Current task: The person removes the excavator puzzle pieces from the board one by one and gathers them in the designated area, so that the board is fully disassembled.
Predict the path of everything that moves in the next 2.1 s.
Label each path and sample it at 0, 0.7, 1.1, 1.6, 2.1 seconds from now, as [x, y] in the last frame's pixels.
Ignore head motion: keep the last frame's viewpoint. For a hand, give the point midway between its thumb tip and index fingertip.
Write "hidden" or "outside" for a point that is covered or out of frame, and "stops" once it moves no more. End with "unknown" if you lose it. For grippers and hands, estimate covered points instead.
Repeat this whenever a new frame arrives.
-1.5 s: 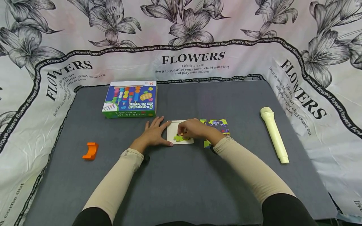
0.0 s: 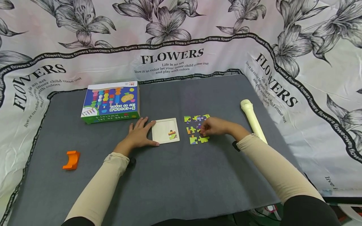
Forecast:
green, yellow and red jigsaw puzzle piece: [173, 135] [172, 135] [173, 135] [188, 131] [212, 136]
right hand: [204, 134] [174, 135] [174, 136] [191, 132] [215, 135]

